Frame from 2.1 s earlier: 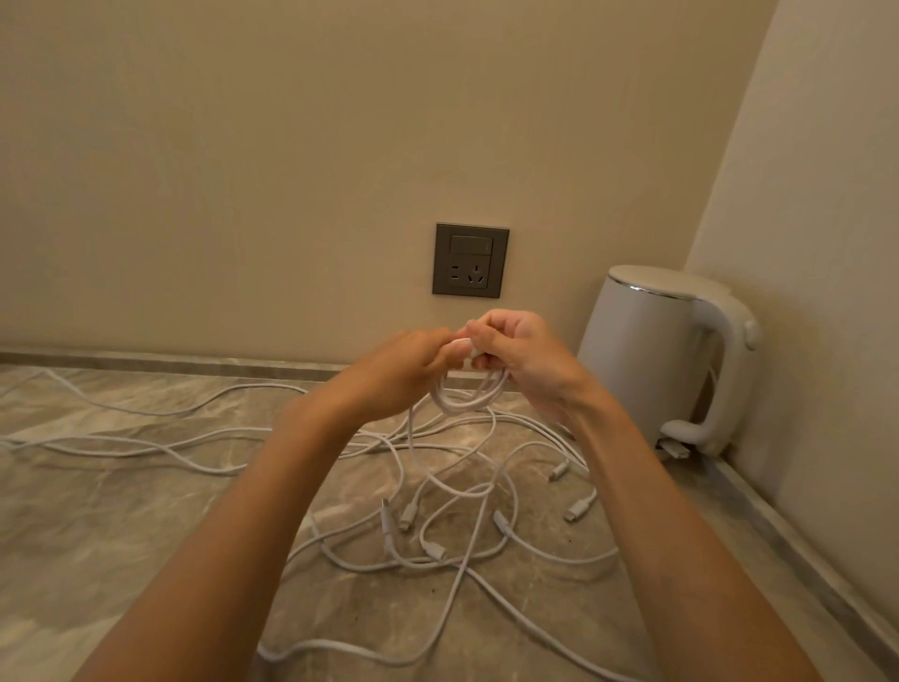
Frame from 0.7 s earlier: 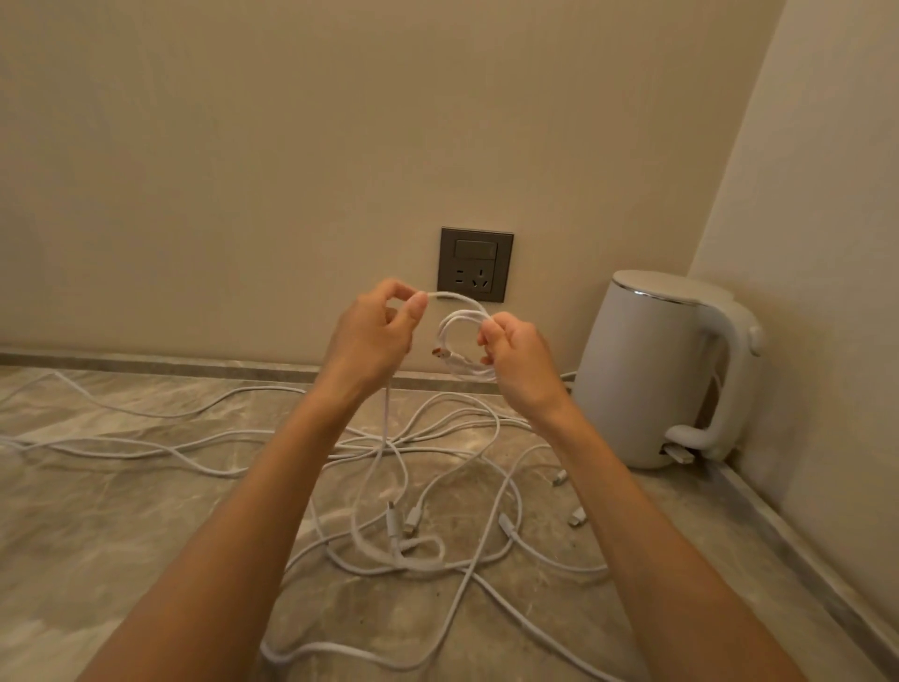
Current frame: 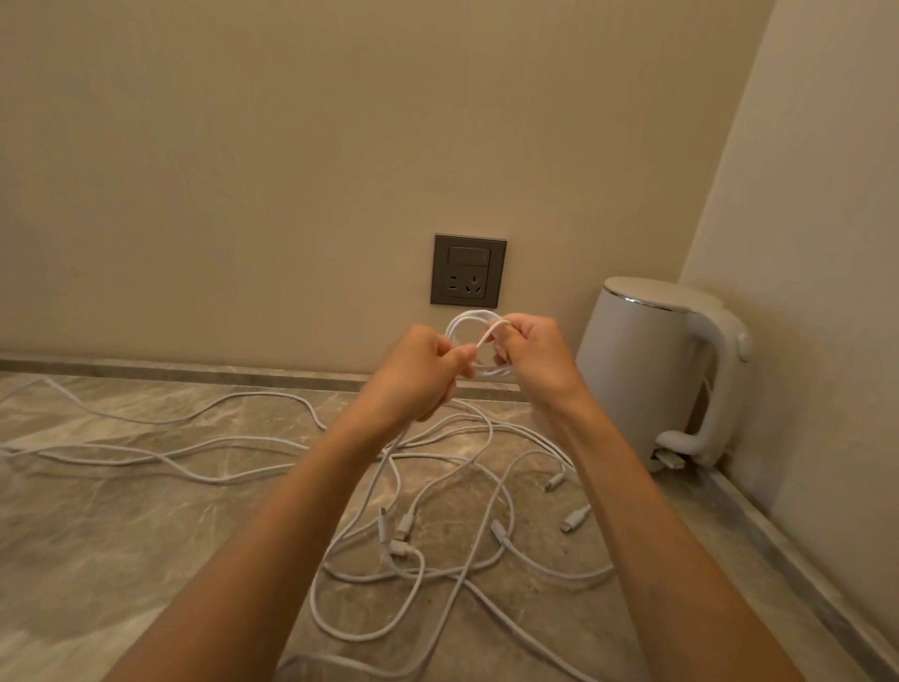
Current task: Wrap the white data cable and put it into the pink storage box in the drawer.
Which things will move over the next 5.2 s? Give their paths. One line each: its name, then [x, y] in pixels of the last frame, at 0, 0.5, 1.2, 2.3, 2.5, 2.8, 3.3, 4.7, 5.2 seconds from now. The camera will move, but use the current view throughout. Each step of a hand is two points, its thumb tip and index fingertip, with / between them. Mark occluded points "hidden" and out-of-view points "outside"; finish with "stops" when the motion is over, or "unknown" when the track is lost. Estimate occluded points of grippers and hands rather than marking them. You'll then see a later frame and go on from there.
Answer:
white data cable: [475, 342] [468, 351] [476, 357] [443, 409] [438, 414] [464, 367] [486, 323] [499, 330] [495, 324]
left hand: [478, 344]/[479, 378] [450, 358]/[462, 374] [458, 363]/[462, 375] [423, 342]/[418, 368] [443, 328]/[440, 361] [461, 311]/[461, 332] [466, 338]/[469, 360] [473, 330]/[482, 357] [453, 347]/[457, 370]
right hand: [496, 322]/[484, 344] [482, 337]/[467, 346] [493, 327]/[479, 347] [447, 370]/[462, 408] [435, 377]/[445, 418] [461, 340]/[443, 353] [508, 305]/[509, 319] [513, 314]/[498, 320] [512, 311]/[507, 314]

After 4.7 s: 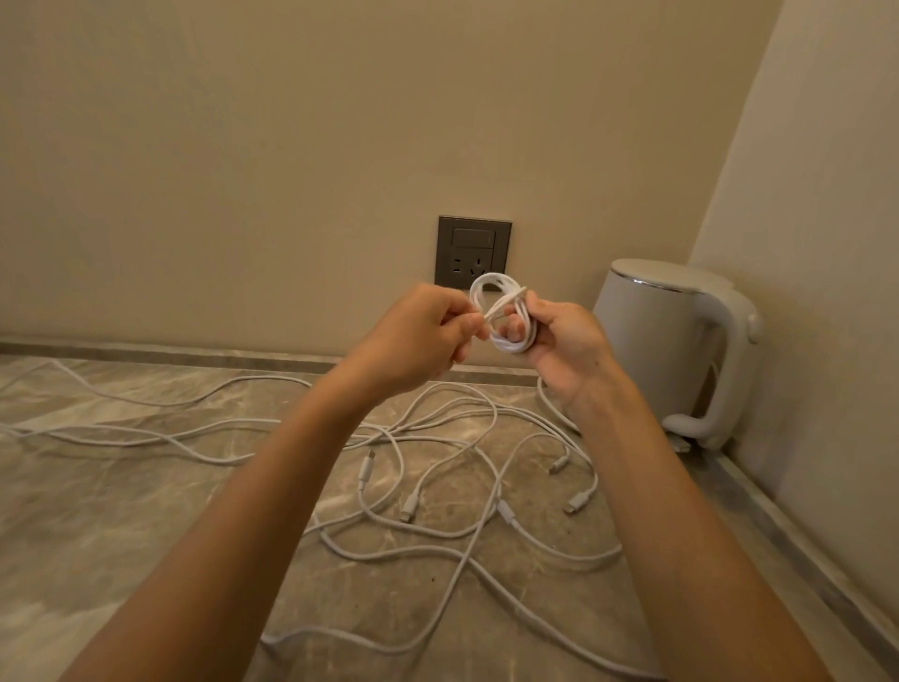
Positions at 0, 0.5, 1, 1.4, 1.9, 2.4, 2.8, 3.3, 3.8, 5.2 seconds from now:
white data cable: [503, 312] [500, 306] [526, 329] [502, 332] [475, 331] [482, 323] [475, 327] [465, 337] [464, 347] [474, 345]
left hand: [477, 311]/[486, 338] [457, 329]/[461, 352] [496, 332]/[494, 302] [499, 326]/[490, 335] [465, 311]/[469, 317] [468, 323]/[465, 318] [470, 345]/[480, 327] [472, 368]/[479, 351] [460, 341]/[454, 342] [459, 342]/[460, 336]
right hand: [518, 296]/[503, 302] [517, 292]/[512, 295] [529, 340]/[507, 318] [468, 326]/[461, 325] [479, 292]/[442, 310] [493, 287]/[458, 302] [485, 290]/[451, 310] [468, 297]/[435, 328] [469, 311]/[437, 336] [471, 310]/[450, 334]

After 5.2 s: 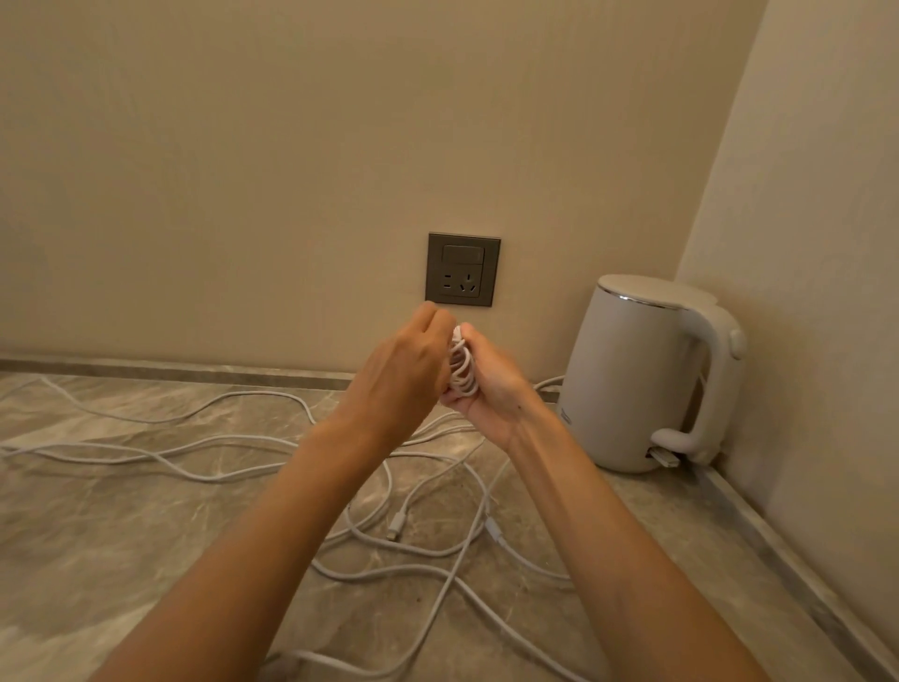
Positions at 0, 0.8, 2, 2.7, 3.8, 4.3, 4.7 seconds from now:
white data cable: [461, 361] [457, 338] [420, 339] [425, 353] [434, 374] [432, 372] [439, 362]
left hand: [446, 358]/[447, 352] [425, 331]/[429, 341] [398, 323]/[404, 324] [401, 332]/[399, 311] [421, 354]/[426, 357] [411, 354]/[417, 362] [450, 390]/[431, 318]
right hand: [459, 326]/[437, 351] [475, 314]/[446, 329] [437, 341]/[428, 319] [445, 349]/[434, 357] [450, 362]/[451, 364] [447, 366]/[446, 367] [443, 360]/[439, 389]

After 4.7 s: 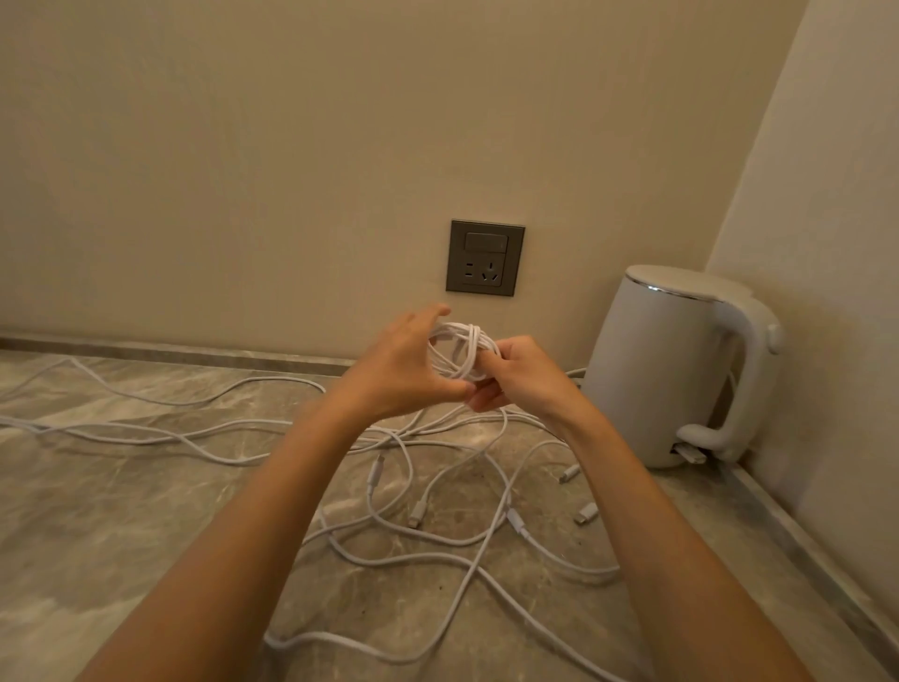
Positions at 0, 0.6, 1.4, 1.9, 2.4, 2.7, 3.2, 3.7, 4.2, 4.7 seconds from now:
white data cable: [462, 352] [463, 349] [231, 398] hidden hidden hidden hidden hidden hidden hidden
left hand: [473, 380]/[454, 307] [462, 371]/[460, 309] [220, 388]/[213, 382] unknown
right hand: [466, 350]/[461, 378] [475, 340]/[472, 376] [272, 382]/[278, 410] unknown

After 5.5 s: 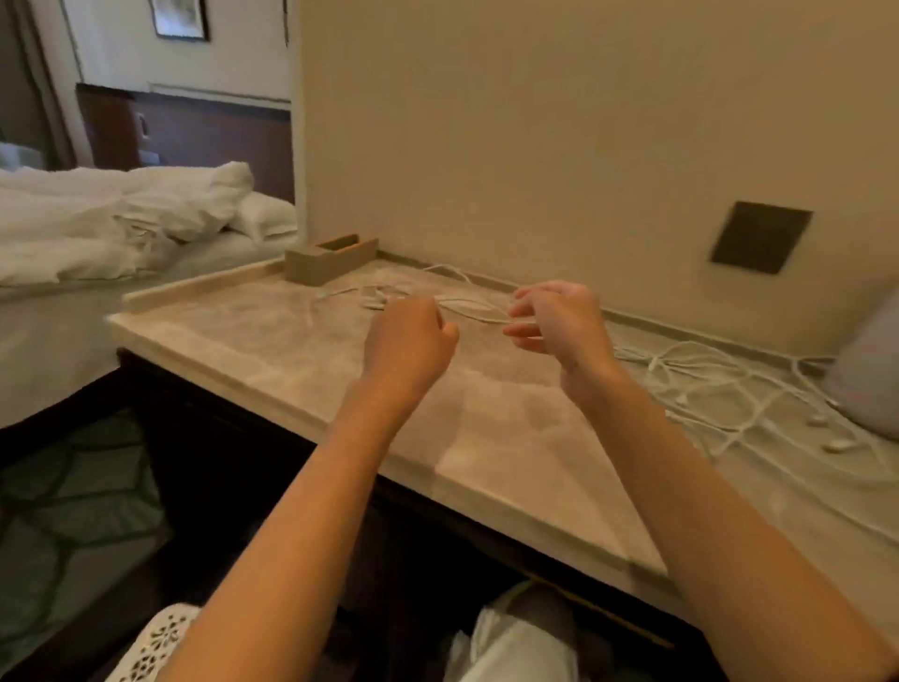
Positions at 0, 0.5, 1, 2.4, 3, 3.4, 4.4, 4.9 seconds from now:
white data cable: [730, 436] [730, 436] [768, 397] [824, 245] [814, 269] [791, 347] [796, 304] [805, 306]
left hand: [439, 316]/[431, 331] [732, 452]/[704, 439] [764, 390]/[738, 384] [762, 237]/[756, 246] [779, 263]/[756, 282] [785, 352]/[786, 367] [798, 280]/[770, 297] [778, 318]/[781, 337]
right hand: [517, 302]/[506, 301] [771, 388]/[759, 396] [885, 420]/[853, 410] [882, 277]/[888, 316] [851, 259]/[849, 312] [852, 258]/[845, 303] [811, 268]/[798, 337] [874, 266]/[859, 303]

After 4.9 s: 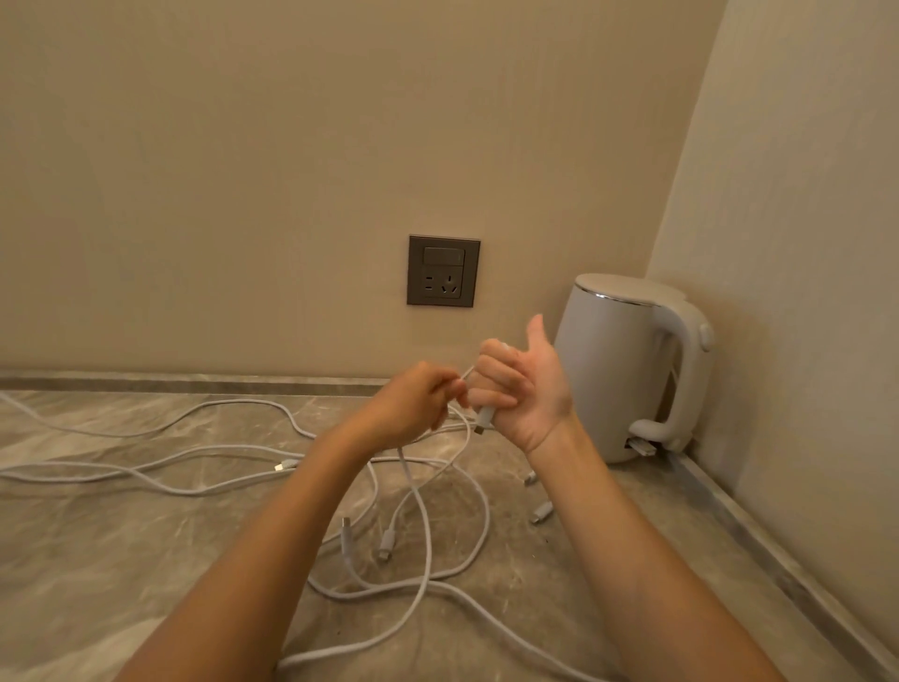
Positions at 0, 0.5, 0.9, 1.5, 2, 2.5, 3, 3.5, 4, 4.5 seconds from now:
white data cable: [469, 375] [521, 371] [503, 379] [478, 364] [503, 380] [491, 330] [494, 378] [485, 384] [472, 397] [471, 373]
left hand: [461, 379]/[464, 408] [485, 432]/[486, 457] [484, 402]/[469, 422] [455, 342]/[445, 367] [481, 403]/[481, 440] [463, 343]/[474, 322] [490, 402]/[478, 441] [469, 403]/[456, 432] [456, 355]/[439, 378] [464, 345]/[475, 388]
right hand: [524, 307]/[514, 365] [590, 322]/[528, 341] [532, 314]/[480, 391] [490, 304]/[491, 386] [575, 321]/[550, 342] [524, 319]/[517, 378] [562, 301]/[533, 333] [495, 310]/[466, 397] [481, 318]/[479, 409] [475, 320]/[492, 395]

